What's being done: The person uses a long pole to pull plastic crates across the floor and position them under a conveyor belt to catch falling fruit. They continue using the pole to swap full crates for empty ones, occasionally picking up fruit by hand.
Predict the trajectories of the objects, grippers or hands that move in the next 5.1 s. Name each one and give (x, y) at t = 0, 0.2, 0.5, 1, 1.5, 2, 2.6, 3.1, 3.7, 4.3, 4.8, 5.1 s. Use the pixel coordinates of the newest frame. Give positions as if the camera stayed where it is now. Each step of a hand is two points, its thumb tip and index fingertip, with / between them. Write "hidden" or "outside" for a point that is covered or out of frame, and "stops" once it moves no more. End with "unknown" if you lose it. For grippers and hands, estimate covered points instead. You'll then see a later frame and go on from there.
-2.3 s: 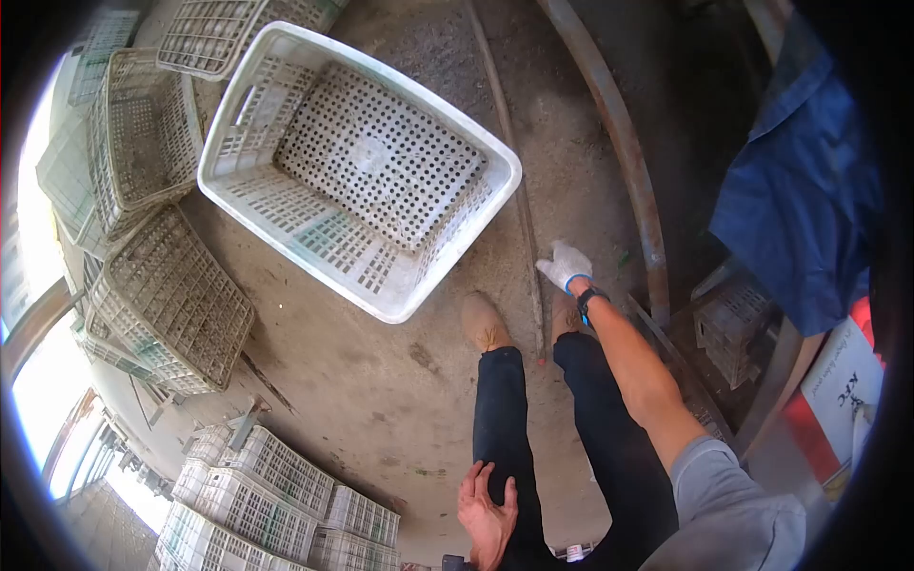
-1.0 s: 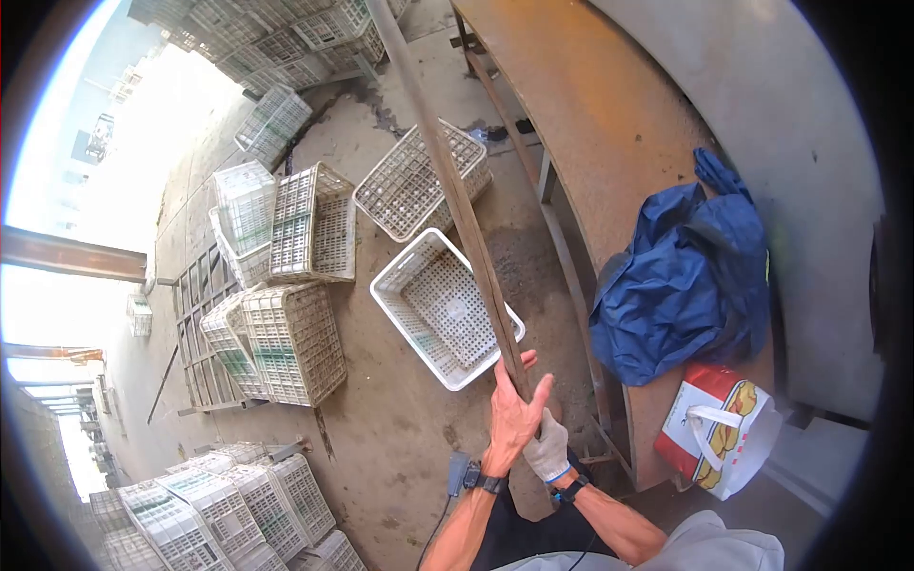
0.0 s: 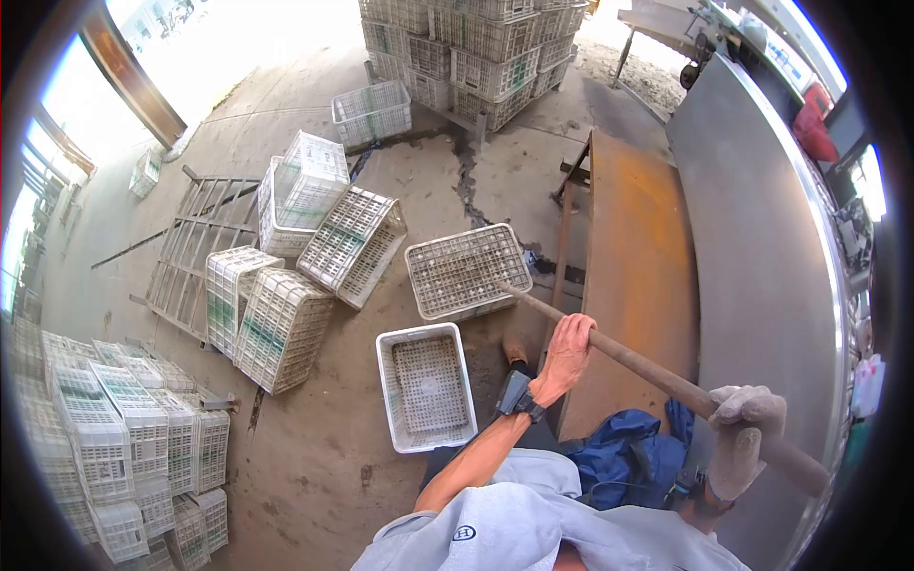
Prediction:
long wooden pole: (643, 368) (649, 288) (616, 231) (539, 246) (628, 192) (599, 242) (581, 258) (557, 176) (512, 195) (428, 374) (438, 304) (423, 213)
white crate with round base holes: (426, 387) (426, 387) (426, 387) (426, 387) (426, 387) (426, 387) (426, 387) (426, 387) (426, 387) (345, 538) outside outside
dirty white lattice crate: (467, 271) (467, 271) (467, 271) (467, 271) (467, 271) (467, 271) (394, 287) (390, 265) (376, 290) (341, 464) (317, 531) (317, 531)
left hand: (587, 339)/(593, 327) (606, 255)/(608, 242) (583, 202)/(582, 186) (517, 216)/(508, 221) (589, 166)/(581, 175) (572, 221)/(565, 229) (541, 253)/(534, 261) (526, 181)/(519, 176) (495, 195)/(490, 194) (407, 387)/(405, 382) (456, 271)/(447, 264) (436, 181)/(433, 179)
right hand: (752, 433)/(752, 403) (744, 255)/(734, 239) (676, 160)/(669, 160) (606, 192)/(596, 188) (701, 120)/(678, 113) (627, 156)/(614, 163) (642, 117)/(624, 126) (602, 61)/(597, 47) (557, 105)/(543, 101) (469, 313)/(459, 305) (553, 185)/(546, 179) (547, 123)/(541, 118)

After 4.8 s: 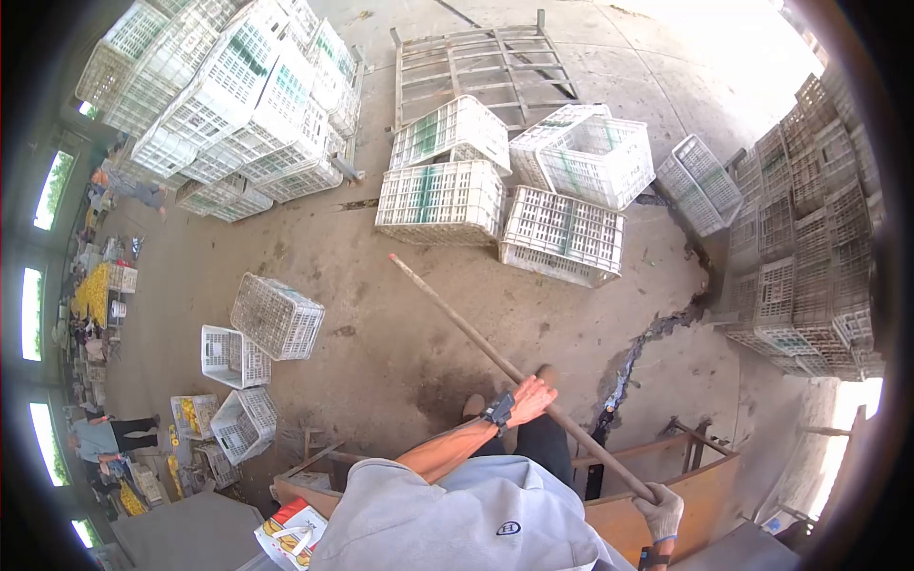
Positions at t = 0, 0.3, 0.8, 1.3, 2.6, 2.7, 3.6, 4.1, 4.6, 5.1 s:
long wooden pole: (517, 377) (620, 323) (582, 236) (532, 208) (567, 210) (593, 190) (506, 122) (419, 198) (483, 236) (730, 243)
white crate with green stripe: (440, 203) (440, 203) (445, 147) (381, 142) (250, 290) stops
white lattice crate: hidden hidden hidden (403, 124) (259, 230) stops
white crate with green stripe: (450, 134) (450, 134) (450, 134) (434, 93) (432, 122) (432, 122) (363, 131) (329, 167) (295, 235) (295, 235)
left hand: (542, 408)/(547, 398) (637, 354)/(638, 350) (577, 253)/(583, 245) (518, 235)/(518, 223) (569, 245)/(560, 236) (607, 207)/(593, 205) (522, 148)/(517, 145) (427, 221)/(419, 223) (472, 254)/(458, 256) (767, 282)/(761, 274)
right hand: (638, 500)/(647, 488) (704, 485)/(713, 472) (661, 337)/(674, 317) (616, 210)/(621, 200) (702, 190)/(690, 169) (755, 197)/(744, 175) (577, 67)/(572, 60) (476, 179)/(479, 172) (571, 226)/(572, 222) (854, 365)/(857, 349)

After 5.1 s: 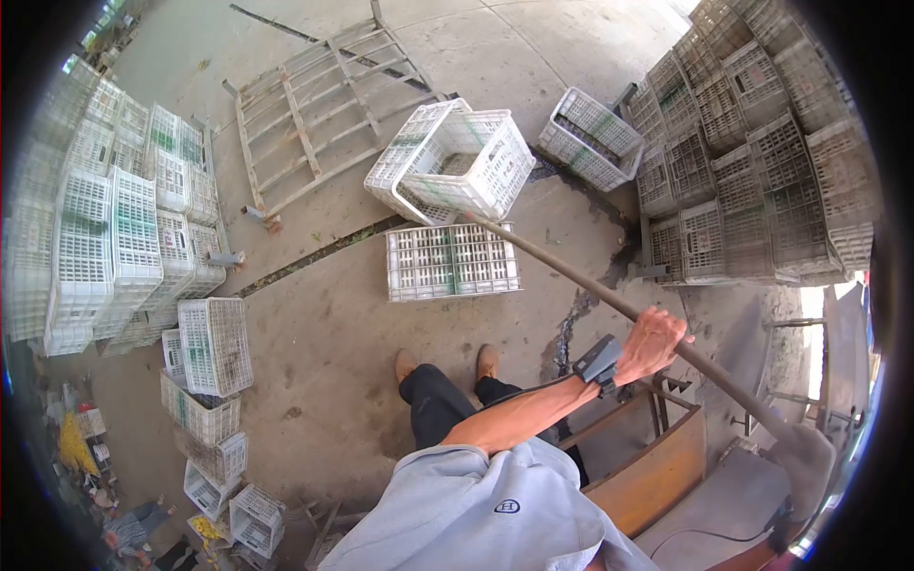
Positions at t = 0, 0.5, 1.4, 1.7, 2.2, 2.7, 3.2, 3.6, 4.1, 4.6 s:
long wooden pole: (628, 311) (575, 357) (332, 493) (263, 520) (202, 541) (205, 553) (189, 540) (188, 539) (196, 542) (212, 538)
white crate with thin green stripe: (453, 261) (388, 284) (249, 339) stops
white plastic crate: (257, 520) (257, 520) (257, 520) (257, 520) (257, 520) outside (199, 561) (195, 556) (200, 553) (206, 543)
left hand: (682, 344)/(672, 337) (569, 345)/(569, 338) (353, 472)/(349, 472) (283, 500)/(269, 502) (228, 531)/(235, 516) (197, 535)/(198, 531) (182, 517)/(188, 516) (192, 522)/(197, 521) (193, 535)/(196, 534) (215, 535)/(218, 537)
right hand: (782, 458)/(792, 432) (652, 447)/(664, 423) (352, 498)/(349, 479) (265, 504)/(263, 491) (200, 518)/(197, 511) (193, 543)/(195, 537) (175, 531)/(179, 526) (182, 542)/(187, 539) (196, 547)/(196, 541) (215, 550)/(218, 545)

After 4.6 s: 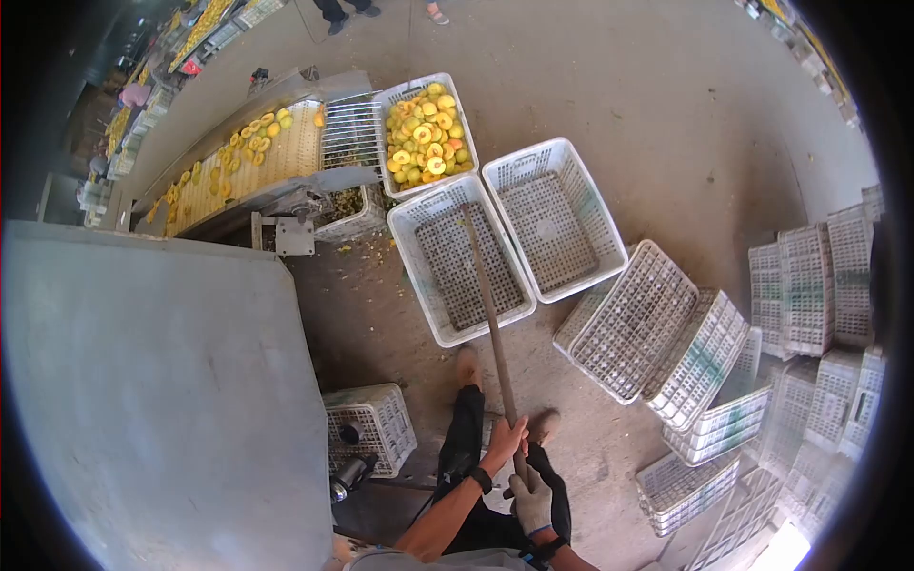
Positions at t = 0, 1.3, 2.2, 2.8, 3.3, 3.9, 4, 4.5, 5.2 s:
long wooden pole: (496, 343) (462, 200) (560, 400) (518, 409) (451, 156) (439, 85) (397, 56) (532, 199) (567, 371)
white crate with round base holes: (554, 217) (554, 217) (543, 222) (446, 266) (436, 262) (436, 262) (436, 262) (436, 262) (450, 276)
white plastic crate: (460, 258) (399, 108) (425, 117) (425, 117) (425, 117) (348, 78) (308, 58) (427, 128) (427, 128)
left hand: (528, 416)/(524, 432) (422, 427)/(418, 428) (582, 410)/(580, 421) (568, 426)/(572, 434) (492, 154)/(496, 166) (455, 100)/(465, 102) (459, 129)/(490, 126) (500, 252)/(562, 269) (599, 372)/(602, 390)
right hand: (516, 477)/(519, 467) (491, 287)/(503, 283) (584, 558)/(612, 524) outside/(644, 546) (531, 240)/(531, 191) (473, 9)/(465, 1) outside unknown

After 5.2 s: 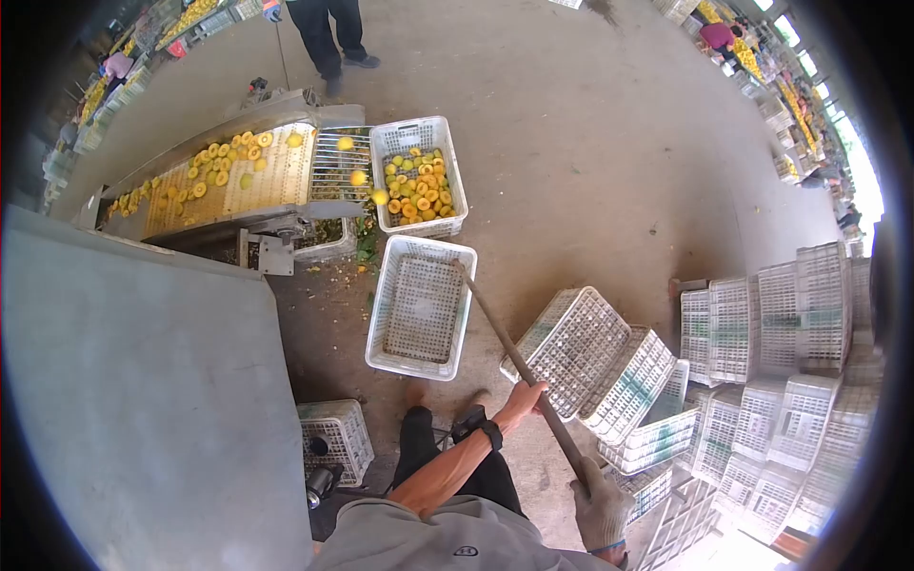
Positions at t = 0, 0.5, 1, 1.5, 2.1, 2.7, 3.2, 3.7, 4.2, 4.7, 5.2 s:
long wooden pole: (526, 374) (531, 329) (513, 303) (540, 311) (501, 344) (437, 376) (446, 388) (446, 389) (460, 382) (450, 364) (488, 386)
yellow-green peach half: (428, 236) (428, 236) (428, 236) (428, 236) (428, 236) (428, 236) (435, 243) (414, 257) (415, 214) hidden hidden
left hand: (546, 381)/(548, 396) (507, 325)/(501, 346) (386, 320)/(371, 309) (389, 348)/(378, 344) (430, 244)/(431, 243) (436, 242)/(432, 242) (429, 247)/(436, 244) (413, 258)/(421, 252) (418, 231)/(421, 212) (428, 353)/(420, 341) (406, 351)/(408, 350)
right hand: (573, 486)/(584, 462) (611, 413)/(610, 389) (610, 340)/(624, 337) (670, 346)/(683, 336) (587, 394)/(598, 392) (521, 449)/(529, 453) (517, 462)/(523, 468) (519, 480)/(524, 486) (517, 498)/(521, 504) (474, 481)/(476, 486) (495, 452)/(500, 458)

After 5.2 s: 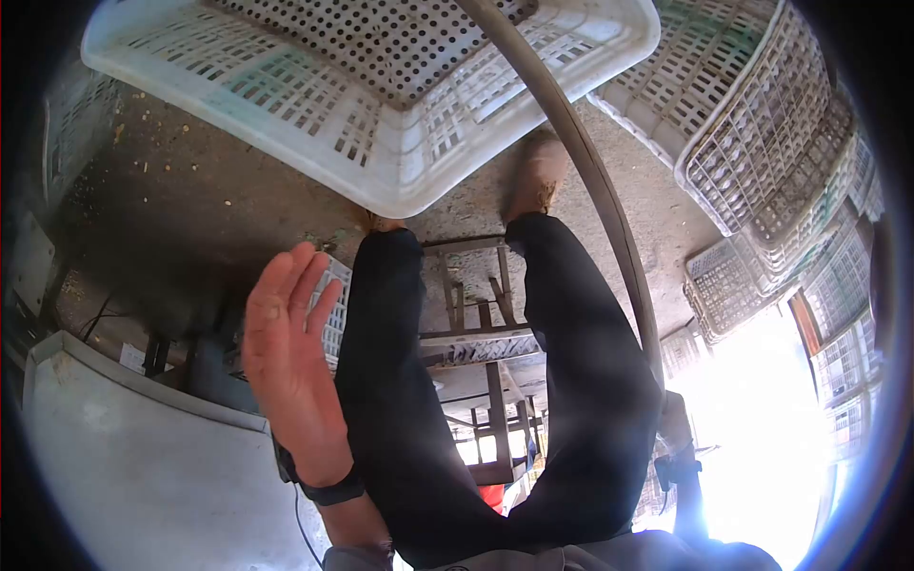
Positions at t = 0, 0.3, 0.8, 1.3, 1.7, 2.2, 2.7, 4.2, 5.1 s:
long wooden pole: (586, 164) (593, 132) (521, 34) (636, 320) (635, 382) (667, 419) (645, 514) (619, 461) (623, 463)
white crate with round base holes: (378, 71) (378, 71) (378, 71) (378, 71) (344, 2) (320, 31) (474, 276) (462, 296) (486, 326)
left hand: (267, 303)/(283, 252) (171, 248)/(204, 180) (356, 374)/(300, 324) (483, 418)/(451, 403) (453, 169)/(450, 145) (387, 212)/(381, 193) (550, 339)/(565, 322) (541, 315)/(541, 297) (574, 329)/(571, 295)
right hand: (632, 389)/(638, 389) (646, 356)/(656, 359) (654, 334)/(667, 321) (646, 426)/(669, 418) (656, 438)/(676, 432) (680, 454)/(698, 450) (632, 491)/(652, 483) (607, 460)/(626, 448) (608, 462)/(627, 447)

